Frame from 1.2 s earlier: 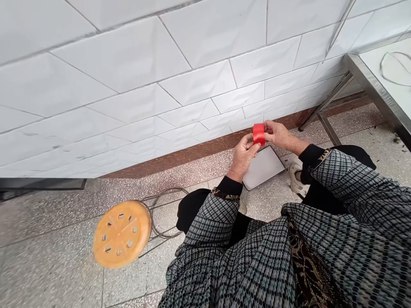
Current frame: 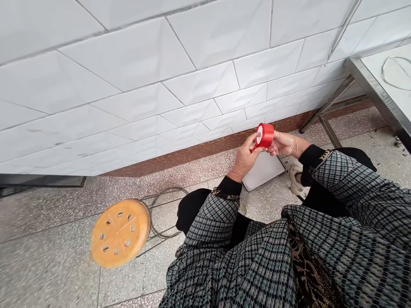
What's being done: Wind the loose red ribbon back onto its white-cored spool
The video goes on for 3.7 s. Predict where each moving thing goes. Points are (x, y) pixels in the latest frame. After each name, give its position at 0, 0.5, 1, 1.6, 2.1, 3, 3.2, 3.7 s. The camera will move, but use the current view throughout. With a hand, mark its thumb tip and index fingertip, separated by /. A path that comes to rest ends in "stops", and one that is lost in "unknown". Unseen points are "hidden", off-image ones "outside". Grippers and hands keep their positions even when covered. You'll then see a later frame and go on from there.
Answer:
left hand: (264, 147)/(260, 135) (263, 147)/(259, 138) (263, 142)/(264, 149) (264, 147)/(259, 138) (264, 147)/(260, 139) (266, 141)/(263, 148) (266, 143)/(264, 151) (271, 155)/(269, 161)
right hand: (256, 134)/(261, 142) (259, 140)/(261, 135) (263, 129)/(265, 129) (257, 133)/(258, 138) (258, 142)/(259, 137) (258, 135)/(260, 139) (262, 133)/(263, 137) (265, 141)/(265, 145)

